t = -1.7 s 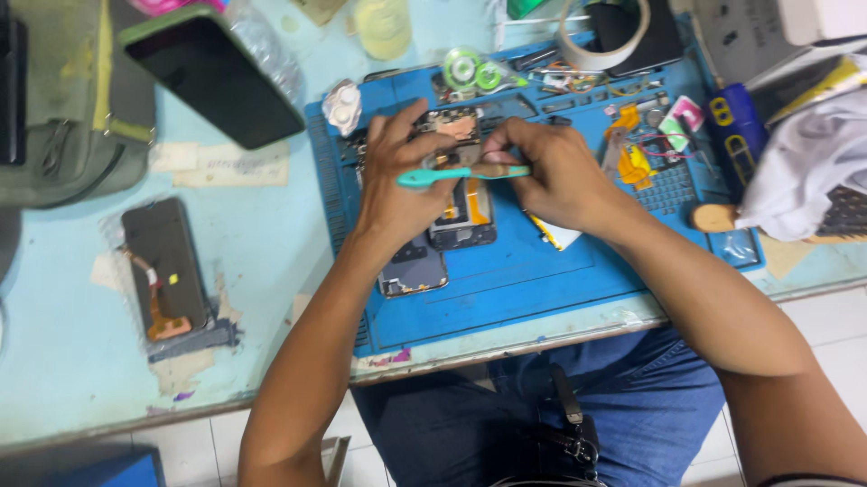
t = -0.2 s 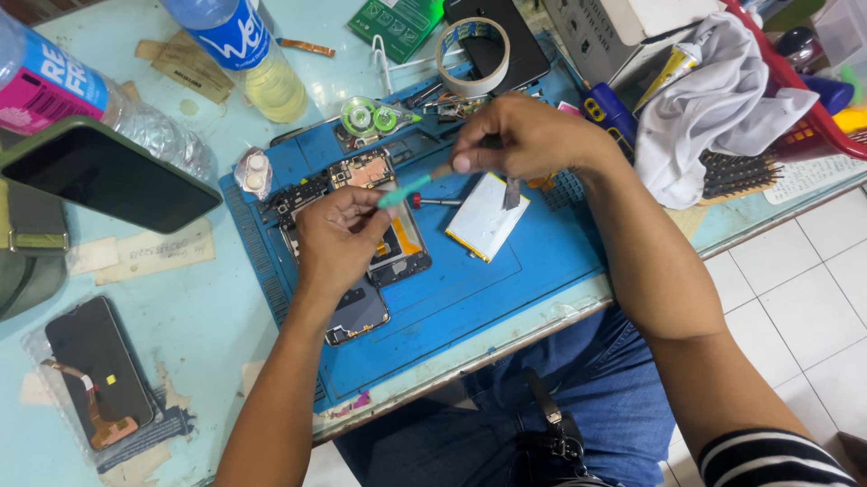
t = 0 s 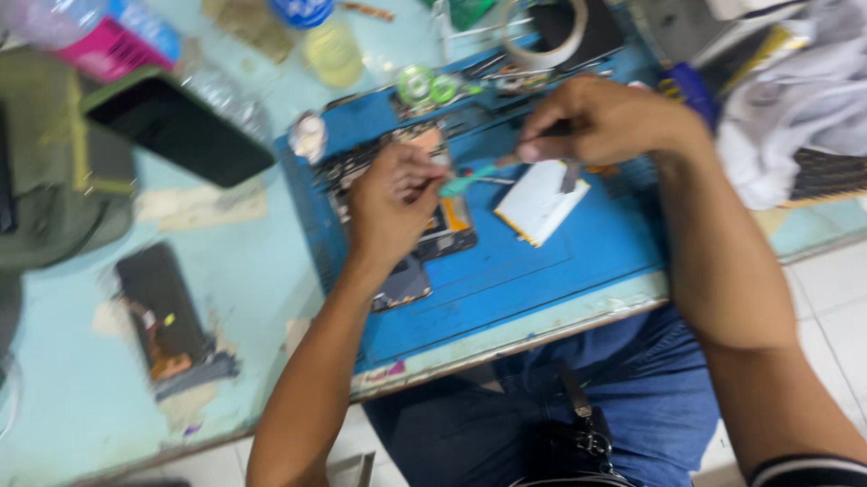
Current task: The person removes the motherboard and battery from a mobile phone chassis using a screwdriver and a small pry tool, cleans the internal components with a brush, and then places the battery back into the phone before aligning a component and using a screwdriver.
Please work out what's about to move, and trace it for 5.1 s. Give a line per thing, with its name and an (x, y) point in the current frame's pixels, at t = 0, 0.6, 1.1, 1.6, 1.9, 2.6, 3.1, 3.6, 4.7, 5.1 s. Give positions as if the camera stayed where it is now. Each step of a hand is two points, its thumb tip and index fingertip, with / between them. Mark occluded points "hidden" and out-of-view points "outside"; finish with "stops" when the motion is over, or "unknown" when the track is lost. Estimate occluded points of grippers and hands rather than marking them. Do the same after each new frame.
teal toothbrush: (490, 168) (482, 149) (478, 114) (467, 140) (465, 139) (463, 123) (468, 120) (468, 127) (477, 103) (439, 165)
left hand: (442, 180)/(427, 160) (445, 181)/(421, 153) (401, 174)/(387, 147) (422, 177)/(414, 177) (372, 161)/(337, 149) (218, 119)/(79, 137) (209, 123)/(33, 170) (428, 194)/(412, 172) (429, 189)/(426, 180) (429, 195)/(426, 188)
right hand: (526, 156)/(527, 153) (519, 155)/(513, 153) (511, 120)/(513, 127) (499, 138)/(502, 139) (499, 140)/(495, 138) (495, 124)/(499, 126) (500, 120)/(505, 119) (500, 128)/(510, 136) (477, 158)/(480, 157) (441, 204)/(439, 203)

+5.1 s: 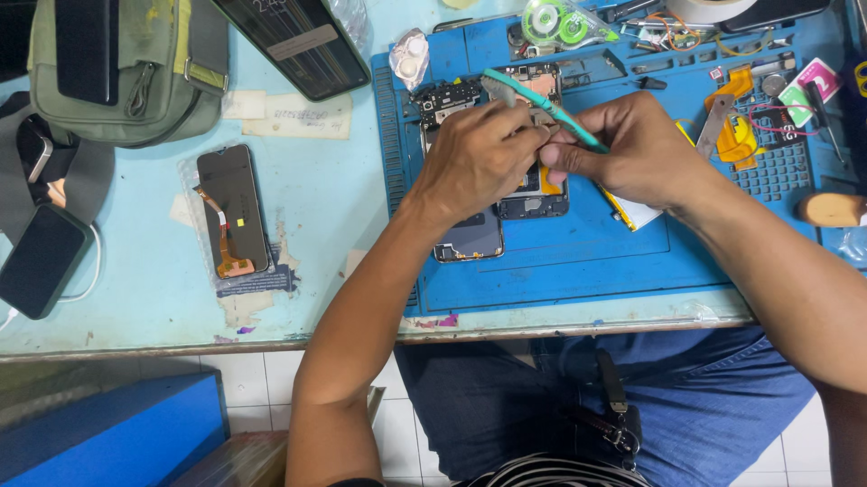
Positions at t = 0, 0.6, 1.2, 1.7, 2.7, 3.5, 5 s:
teal toothbrush: (558, 114) (552, 98) (553, 82) (556, 83) (629, 57) (766, 109) (766, 109)
opened phone chassis: (536, 169) (536, 169) (536, 169) (536, 169) (536, 169) (536, 169) (572, 141)
left hand: (536, 147)/(537, 138) (540, 160)/(537, 139) (541, 161)/(537, 142) (544, 168)/(542, 147) (507, 118)/(508, 106) (497, 125)/(480, 78) (536, 125)/(533, 68)
right hand: (548, 160)/(545, 158) (556, 149)/(550, 149) (557, 154)/(551, 135) (560, 156)/(553, 132) (602, 80)/(603, 74) (560, 152)/(561, 117) (566, 147)/(587, 23)

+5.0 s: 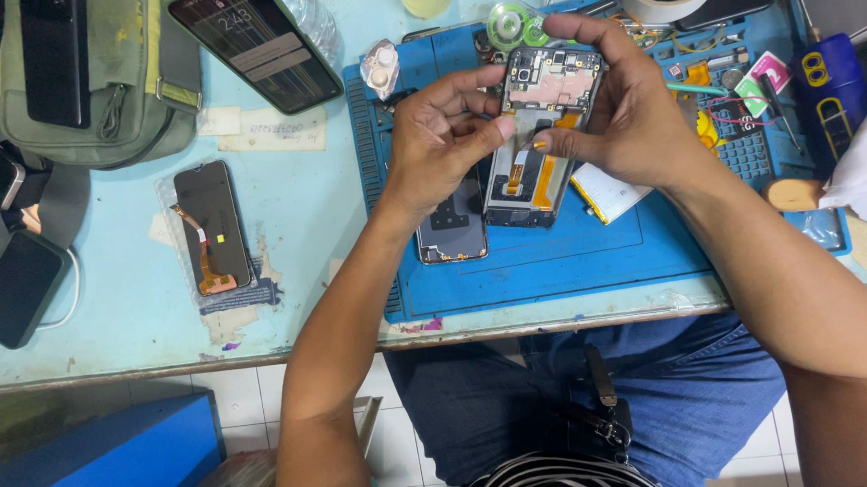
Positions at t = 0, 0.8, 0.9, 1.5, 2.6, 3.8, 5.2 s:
opened phone chassis: (538, 138) (532, 131) (532, 131) (511, 155) (548, 107) (563, 120) (533, 118)
left hand: (509, 127)/(502, 72) (501, 122)/(496, 66) (502, 122)/(497, 64) (530, 130)/(508, 86) (501, 109)/(508, 82) (538, 143)/(525, 122) (519, 113)/(512, 107)
right hand: (539, 147)/(550, 25) (568, 105)/(559, 41) (567, 105)/(557, 42) (547, 135)/(528, 67) (588, 90)/(587, 17) (546, 106)/(573, 26) (585, 113)/(590, 57)

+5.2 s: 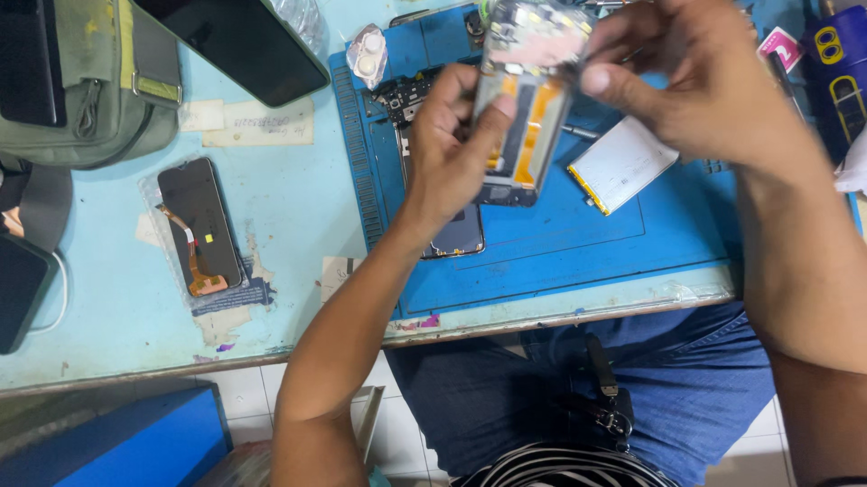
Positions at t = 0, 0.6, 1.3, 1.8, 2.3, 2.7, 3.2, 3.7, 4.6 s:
opened phone chassis: (524, 106) (468, 83) (505, 75) (481, 86) (480, 78) (519, 69) (520, 69) (505, 85) (521, 102)
white phone battery with yellow edges: (623, 165) (619, 155) (532, 119) (637, 59) (537, 99) (524, 112) (518, 110) (507, 116) (515, 132)
left hand: (510, 99)/(503, 93) (451, 76)/(453, 65) (521, 113)/(513, 106) (484, 88)/(465, 38) (486, 95)/(472, 39) (509, 112)/(494, 39) (516, 116)/(495, 42) (509, 114)/(497, 50) (522, 123)/(513, 69)
right hand: (581, 97)/(585, 36) (629, 177)/(613, 150) (540, 116)/(534, 86) outside/(620, 12) (570, 82)/(573, 51) (555, 96)/(559, 65) (548, 91)/(570, 66) (538, 101)/(571, 75) (533, 131)/(538, 111)

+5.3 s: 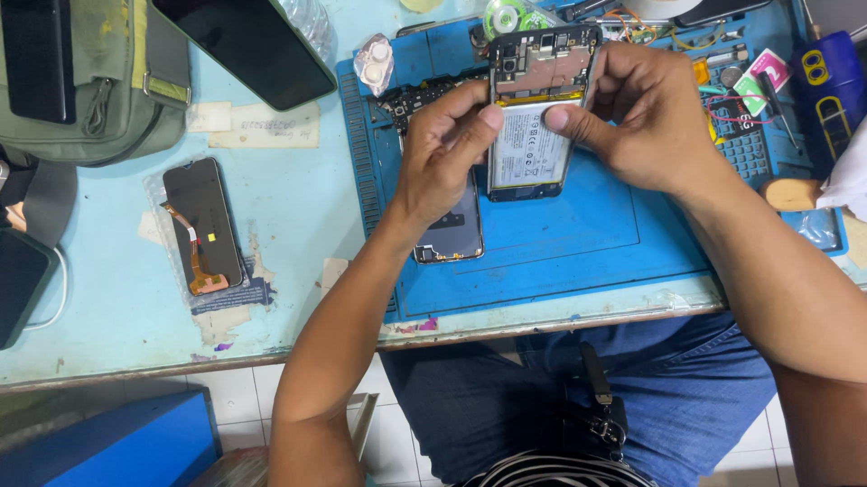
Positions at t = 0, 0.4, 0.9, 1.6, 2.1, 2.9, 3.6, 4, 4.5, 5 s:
opened phone chassis: (536, 115) (531, 117) (530, 122) (529, 131) (523, 141) (525, 142) (530, 128) (462, 88) (408, 70) (462, 106)
white phone battery with yellow edges: (532, 142) (528, 144) (527, 148) (526, 156) (524, 171) (526, 173) (525, 154) (466, 109) (413, 83) (463, 130)
left hand: (497, 116)/(519, 95) (500, 112)/(514, 109) (499, 114)/(515, 111) (505, 117)/(516, 114) (527, 134)/(522, 111) (533, 133)/(526, 108) (533, 132)/(526, 90) (452, 81)/(449, 57) (316, 52)/(425, 13) (403, 65)/(488, 52)
right hand: (549, 119)/(562, 100) (544, 122)/(568, 112) (540, 126)/(556, 111) (557, 120)/(579, 27) (546, 133)/(543, 58) (542, 130)/(548, 65) (543, 101)/(547, 35) (660, 4)/(662, 18) (596, 61)/(596, 53) (540, 122)/(537, 107)

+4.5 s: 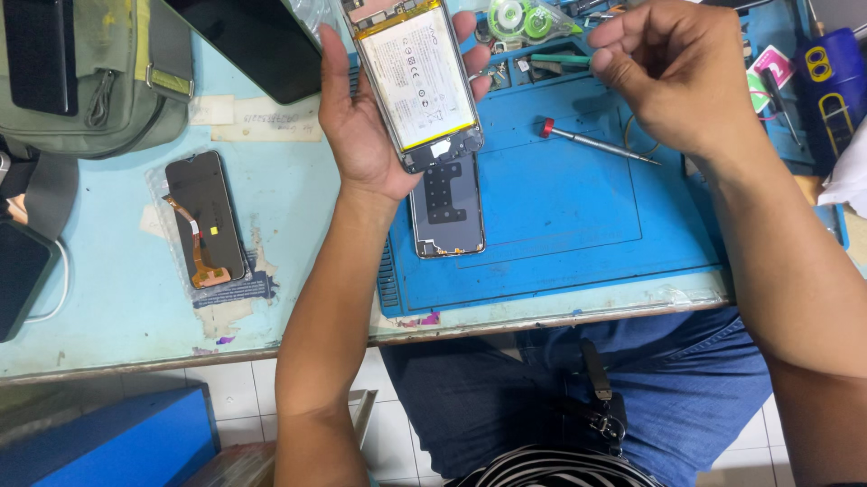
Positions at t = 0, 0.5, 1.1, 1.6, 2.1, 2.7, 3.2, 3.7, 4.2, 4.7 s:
opened phone chassis: (412, 65) (465, 102) (469, 136) (516, 138) (506, 137) (521, 138) stops
white phone battery with yellow edges: (417, 78) (466, 127) (466, 162) hidden hidden hidden hidden hidden hidden hidden
left hand: (321, 46)/(429, 9) (407, 61)/(491, 49) (412, 56)/(537, 85) (559, 169)/(497, 31) (524, 159)/(501, 44) (561, 173)/(491, 26) (563, 172)/(489, 33) stops
right hand: (598, 59)/(599, 50) (542, 118)/(540, 103) (543, 152)/(546, 141) (551, 131)/(545, 123) (545, 132)/(538, 87) (544, 149)/(535, 113) stops

